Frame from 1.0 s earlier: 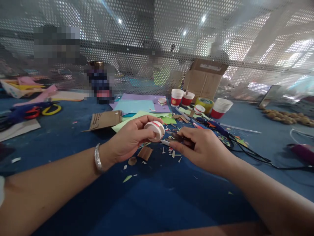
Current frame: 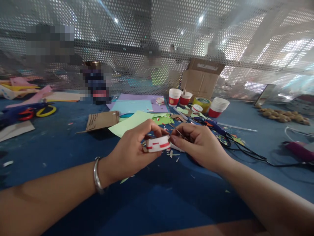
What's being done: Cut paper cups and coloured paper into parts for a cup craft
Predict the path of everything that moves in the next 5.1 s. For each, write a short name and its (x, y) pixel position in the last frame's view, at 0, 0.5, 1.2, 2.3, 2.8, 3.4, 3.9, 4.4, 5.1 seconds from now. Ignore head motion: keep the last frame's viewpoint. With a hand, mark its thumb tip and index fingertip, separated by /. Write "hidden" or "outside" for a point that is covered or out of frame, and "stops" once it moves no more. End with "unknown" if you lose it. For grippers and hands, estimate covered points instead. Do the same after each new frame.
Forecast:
round paper cup base with teal pattern: (158, 144) (152, 135) (155, 137) (156, 135) (145, 126) (151, 129) (154, 134) (159, 141) (160, 146)
small dark thread snips: (182, 136) (177, 135) (179, 136) (177, 130) (171, 152) (170, 161) (183, 130) (179, 134) (177, 138)
left hand: (164, 148)/(160, 141) (158, 139)/(151, 134) (160, 144)/(152, 138) (165, 143)/(157, 131) (155, 130)/(149, 113) (162, 132)/(157, 124) (165, 133)/(157, 128) (170, 141)/(163, 137) (171, 147)/(162, 141)
right hand: (170, 138)/(172, 142) (169, 139)/(174, 141) (171, 138)/(177, 148) (174, 131)/(176, 140) (164, 157)/(174, 157) (169, 167)/(168, 160) (178, 135)/(177, 129) (177, 138)/(174, 133) (177, 143)/(170, 136)

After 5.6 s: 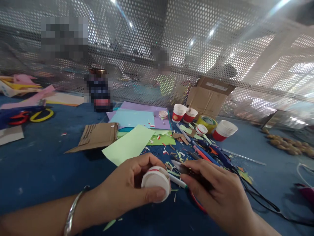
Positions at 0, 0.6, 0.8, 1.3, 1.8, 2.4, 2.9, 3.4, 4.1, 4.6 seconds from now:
round paper cup base with teal pattern: (156, 184) (149, 220) (149, 219) (148, 219) (147, 218) stops
small dark thread snips: (189, 172) (183, 178) (183, 183) (181, 198) (173, 204) (173, 217) hidden hidden hidden hidden
left hand: (169, 195)/(163, 174) (170, 215)/(162, 208) (168, 211)/(163, 207) outside/(197, 224) outside/(165, 201) (166, 211)/(172, 212) (170, 213)/(175, 215) (154, 171)/(153, 173) (169, 205)/(174, 211) (152, 161)/(152, 158)
right hand: (185, 176)/(182, 169) (176, 183)/(176, 179) (175, 186)/(174, 185) (172, 198)/(165, 166) (172, 206)/(176, 204) (171, 202)/(163, 183) (173, 212)/(170, 212) (157, 209)/(153, 187) (170, 206)/(168, 203) outside/(148, 200)

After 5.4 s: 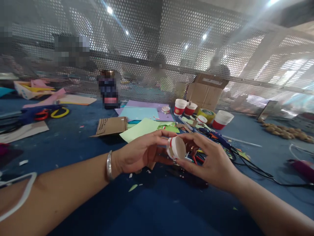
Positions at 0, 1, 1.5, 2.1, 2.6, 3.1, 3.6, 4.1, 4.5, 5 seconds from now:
round paper cup base with teal pattern: (176, 148) (176, 149) (173, 151) (177, 180) (176, 147) (180, 164) (176, 186) stops
scissors with red and yellow handles: (197, 157) (197, 157) (197, 157) (197, 157) (197, 157) (197, 157) (197, 157) (203, 161) (205, 158) (200, 157)
left hand: (171, 142)/(177, 137) (172, 163)/(178, 139) (172, 161)/(180, 144) (181, 203)/(181, 180) (172, 141)/(179, 143) (177, 165)/(176, 167) (167, 160)/(172, 163) (159, 136)/(161, 137) (156, 136)/(160, 134) (152, 131)/(154, 131)
right hand: (178, 159)/(176, 139) (181, 160)/(179, 139) (180, 161)/(176, 140) (196, 146)/(200, 149) (192, 146)/(190, 145) (190, 150)/(192, 154) (201, 156)/(207, 159) (204, 159)/(204, 158) (209, 160)/(209, 156) (204, 159)/(196, 151)

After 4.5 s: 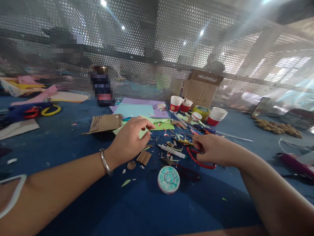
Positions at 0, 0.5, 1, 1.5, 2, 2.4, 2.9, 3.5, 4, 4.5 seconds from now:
small dark thread snips: (178, 167) (178, 167) (178, 167) (178, 167) (178, 167) (178, 167) (176, 166) (177, 150) (182, 128) (184, 128)
light green paper sheet: (144, 126) (144, 126) (144, 126) (144, 126) (138, 129) (143, 134) (144, 110) (146, 120) (159, 125) (165, 133)
scissors with red and yellow handles: (195, 152) (192, 152) (192, 149) (194, 151) (193, 151) (192, 149) (186, 152) stops
left hand: (149, 132)/(154, 130) (145, 128)/(147, 128) (151, 130)/(149, 134) (143, 117)/(139, 130) (138, 134)/(133, 116) (136, 133)/(135, 128) (135, 111)/(131, 108) (145, 117)/(130, 105) (158, 126)/(137, 107) (153, 130)/(149, 126)
right hand: (201, 155)/(201, 151) (197, 154)/(190, 147) (196, 152)/(191, 147) (199, 153)/(197, 150) (201, 155)/(196, 152) (202, 154)/(196, 150) (182, 168)/(180, 166) (183, 155)/(186, 155) (175, 130)/(178, 126) (179, 132)/(180, 125)

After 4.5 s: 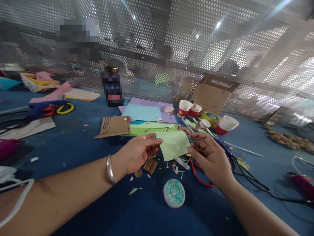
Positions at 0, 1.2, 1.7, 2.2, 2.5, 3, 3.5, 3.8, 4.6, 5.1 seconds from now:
small dark thread snips: (193, 141) (186, 151) (183, 153) (182, 152) (182, 153) (180, 152) (181, 151) (182, 154) (181, 152) (179, 152)
light green paper sheet: (173, 144) (167, 122) (171, 126) (170, 125) (170, 127) (169, 133) (168, 132) (158, 127) (171, 131) (156, 122)
left hand: (162, 141)/(158, 136) (166, 133)/(165, 128) (168, 137)/(168, 133) (168, 138)/(167, 134) (171, 144)/(167, 137) (173, 146)/(164, 132) (172, 145)/(164, 133) (164, 138)/(156, 128) (176, 148)/(166, 131) (169, 143)/(161, 128)
right hand: (188, 147)/(190, 138) (181, 152)/(181, 151) (181, 153)/(180, 154) (181, 153)/(182, 158) (180, 153)/(182, 160) (178, 154)/(179, 159) (178, 153)/(177, 155) (180, 152)/(182, 159) stops

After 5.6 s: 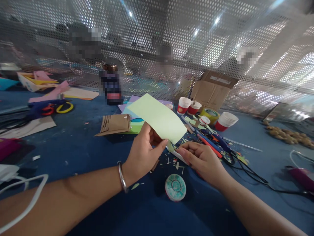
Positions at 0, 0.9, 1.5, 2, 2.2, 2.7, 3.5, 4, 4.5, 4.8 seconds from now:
light green paper sheet: (158, 118) (171, 128) (168, 128) (166, 124) (166, 123) (165, 123) (165, 125) stops
left hand: (170, 141)/(164, 124) (181, 151)/(172, 135) (177, 145)/(171, 136) (172, 137)/(171, 135) (175, 140)/(170, 134) (175, 144)/(171, 139) (180, 147)/(176, 147) (181, 147)/(177, 146) (180, 149)/(177, 148) (181, 149)/(178, 147)

